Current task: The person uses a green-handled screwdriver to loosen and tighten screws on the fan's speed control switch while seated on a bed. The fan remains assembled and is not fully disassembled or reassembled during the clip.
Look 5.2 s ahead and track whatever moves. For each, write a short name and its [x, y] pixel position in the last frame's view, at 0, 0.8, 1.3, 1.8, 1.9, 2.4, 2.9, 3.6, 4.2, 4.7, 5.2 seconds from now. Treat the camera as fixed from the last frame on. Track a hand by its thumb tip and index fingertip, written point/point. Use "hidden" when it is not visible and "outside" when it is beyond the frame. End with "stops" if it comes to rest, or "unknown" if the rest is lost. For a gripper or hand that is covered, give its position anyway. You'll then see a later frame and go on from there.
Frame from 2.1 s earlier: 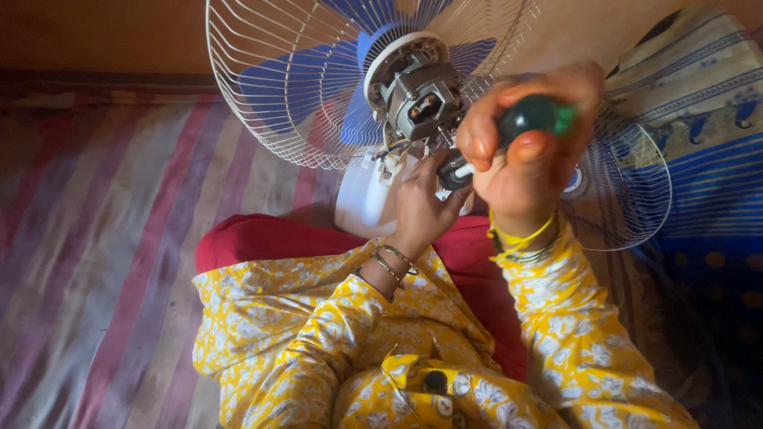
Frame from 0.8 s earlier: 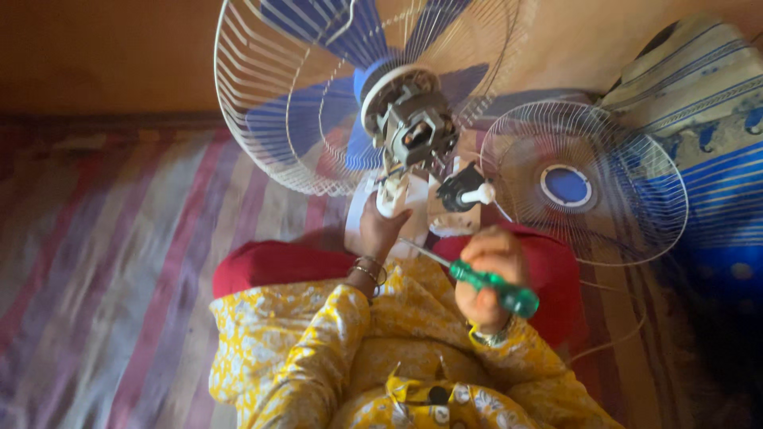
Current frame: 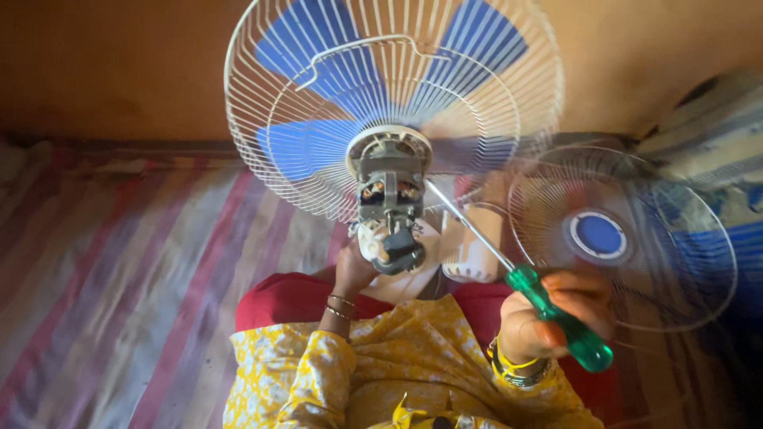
green-handled screwdriver: [525, 280] [500, 282] [480, 268] [462, 271] [460, 271] [472, 265] [463, 221] [450, 259] [456, 262] [447, 251] [455, 263]
left hand: [388, 253]/[383, 232] [382, 249]/[365, 234] [386, 255]/[366, 244] [443, 292]/[441, 271] [438, 287]/[437, 275] [447, 287]/[457, 253] [439, 222]/[459, 185] [451, 247]/[454, 218] [452, 258]/[458, 235] [435, 246]/[442, 227] [449, 254]/[457, 231]
right hand: [550, 340]/[566, 301] [512, 334]/[529, 312] [476, 303]/[493, 295] [443, 301]/[466, 297] [439, 301]/[460, 297] [453, 274]/[493, 273] [446, 219]/[468, 202] [431, 296]/[482, 296] [434, 293]/[469, 290] [437, 295]/[450, 290] [441, 298]/[463, 285]

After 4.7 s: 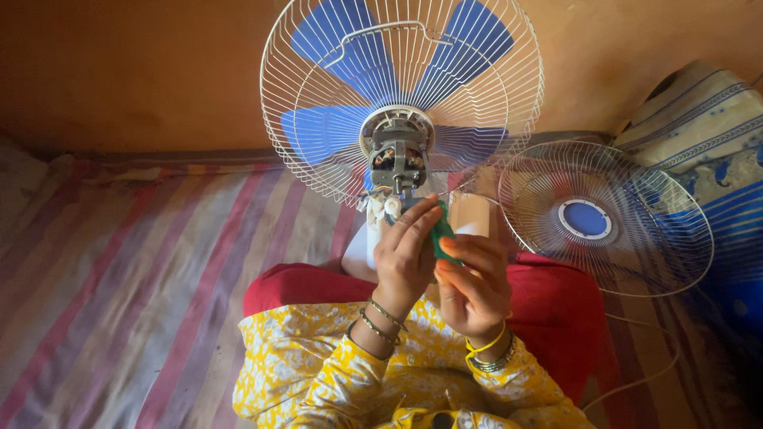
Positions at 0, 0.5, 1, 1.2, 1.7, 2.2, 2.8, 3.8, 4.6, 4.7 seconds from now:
green-handled screwdriver: [442, 229] [450, 239] [450, 240] [445, 266] [431, 257] [449, 257] [458, 149] [425, 72] [424, 131] [431, 139]
left hand: [432, 226]/[437, 207] [445, 234]/[451, 210] [444, 237]/[444, 213] [452, 252]/[454, 225] [436, 244]/[434, 218] [449, 248]/[450, 219] [432, 168]/[443, 135] [418, 119]/[416, 90] [415, 167]/[414, 131] [414, 170]/[413, 134]
right hand: [434, 270]/[445, 263] [438, 272]/[457, 258] [451, 256]/[466, 242] [430, 283]/[455, 266] [431, 269]/[440, 256] [439, 269]/[457, 255] [448, 152]/[461, 132] [413, 81]/[418, 33] [401, 152]/[415, 99] [403, 155]/[417, 107]

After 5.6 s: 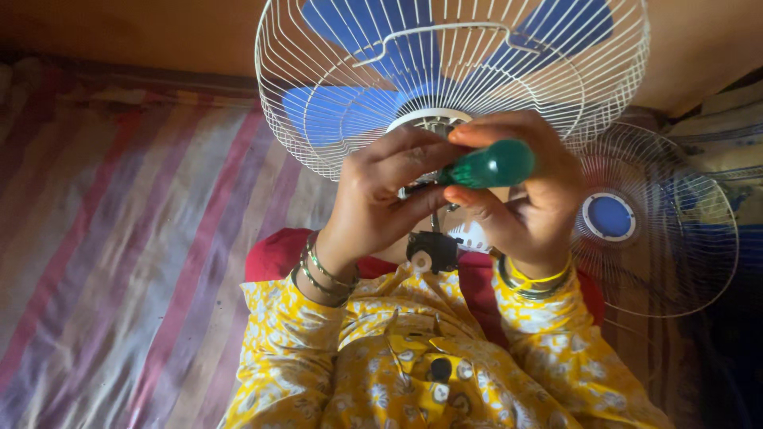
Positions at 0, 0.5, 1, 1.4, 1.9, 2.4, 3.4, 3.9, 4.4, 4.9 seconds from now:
green-handled screwdriver: [471, 170] [460, 135] [463, 159] [437, 126] [446, 117] [464, 125] [467, 155] [442, 149] [436, 174] [460, 135]
left hand: [452, 195]/[456, 153] [457, 185]/[444, 141] [457, 205]/[445, 158] [439, 176]/[429, 135] [437, 169]/[434, 128] [452, 178]/[441, 136] [451, 201]/[441, 158] [444, 194]/[434, 158] [428, 212]/[435, 182] [454, 175]/[455, 137]
right hand: [442, 187]/[466, 137] [438, 163]/[451, 121] [436, 179]/[447, 142] [431, 149]/[438, 109] [442, 124]/[454, 76] [466, 137]/[496, 69] [453, 169]/[498, 95] [420, 161]/[437, 89] [398, 200]/[418, 115] [428, 148]/[454, 86]

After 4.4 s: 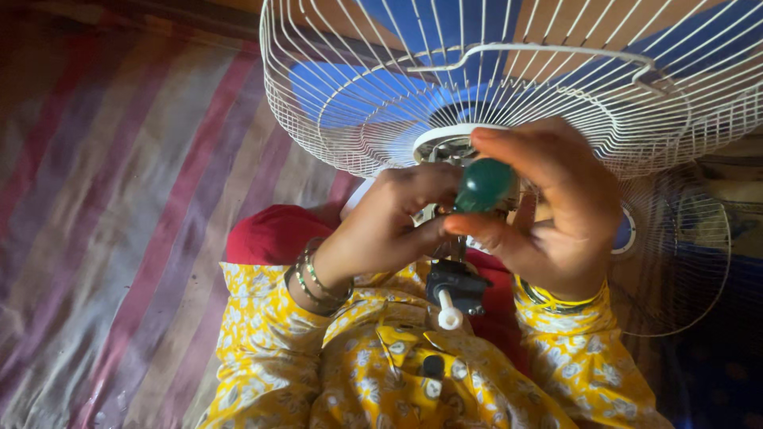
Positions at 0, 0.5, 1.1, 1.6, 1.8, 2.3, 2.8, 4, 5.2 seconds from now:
green-handled screwdriver: [479, 191] [504, 147] [478, 123] [460, 113] [468, 105] [482, 102] [488, 110] [478, 114] [468, 123]
left hand: [458, 225]/[470, 194] [483, 184]/[492, 144] [466, 158]/[467, 122] [458, 151]/[459, 122] [454, 151]/[463, 116] [459, 148]/[466, 119] [468, 148]/[471, 109] [459, 151]/[463, 116] [456, 157]/[464, 130]
right hand: [438, 217]/[481, 129] [476, 161]/[520, 97] [465, 142]/[500, 84] [460, 140]/[494, 92] [469, 136]/[489, 94] [481, 132]/[499, 96] [474, 134]/[496, 104] [471, 135]/[505, 96] [448, 152]/[488, 117]

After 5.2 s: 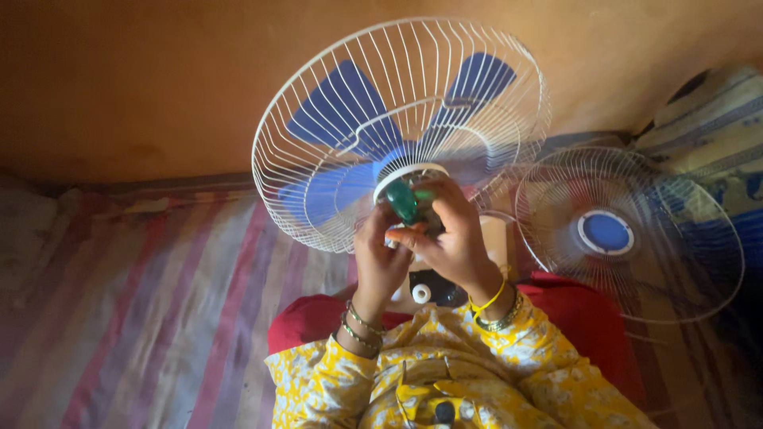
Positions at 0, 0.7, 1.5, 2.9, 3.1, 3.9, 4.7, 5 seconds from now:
left hand: [411, 230]/[408, 209] [414, 226]/[398, 205] [412, 222]/[396, 204] [425, 209]/[413, 167] [435, 214]/[421, 168] [423, 215]/[405, 186] [416, 214]/[411, 190] [412, 218]/[406, 185]
right hand: [392, 231]/[410, 198] [395, 223]/[410, 189] [408, 210]/[410, 184] [425, 223]/[424, 187] [409, 230]/[407, 205] [413, 232]/[418, 193] [420, 224]/[421, 188] [418, 221]/[419, 192]

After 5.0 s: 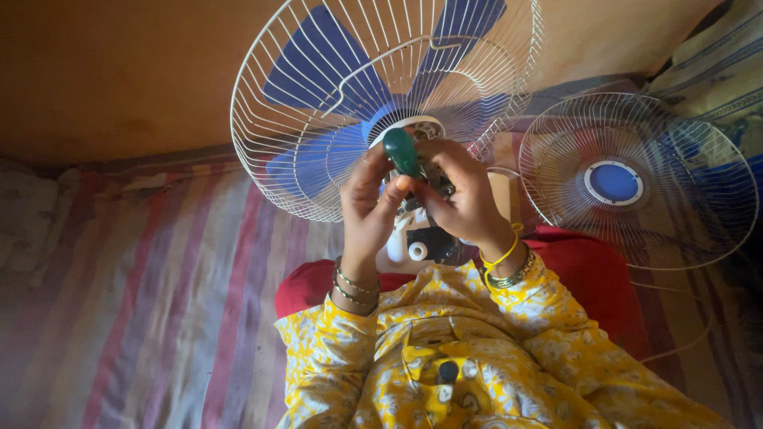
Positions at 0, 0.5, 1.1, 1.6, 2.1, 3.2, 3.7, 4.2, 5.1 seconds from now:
green-handled screwdriver: [402, 156] [401, 159] [390, 167] [395, 163] [409, 164] [410, 160] [401, 166] [406, 160] [404, 160]
left hand: [409, 182]/[400, 147] [424, 178]/[395, 149] [412, 186]/[389, 155] [416, 181]/[402, 150] stops

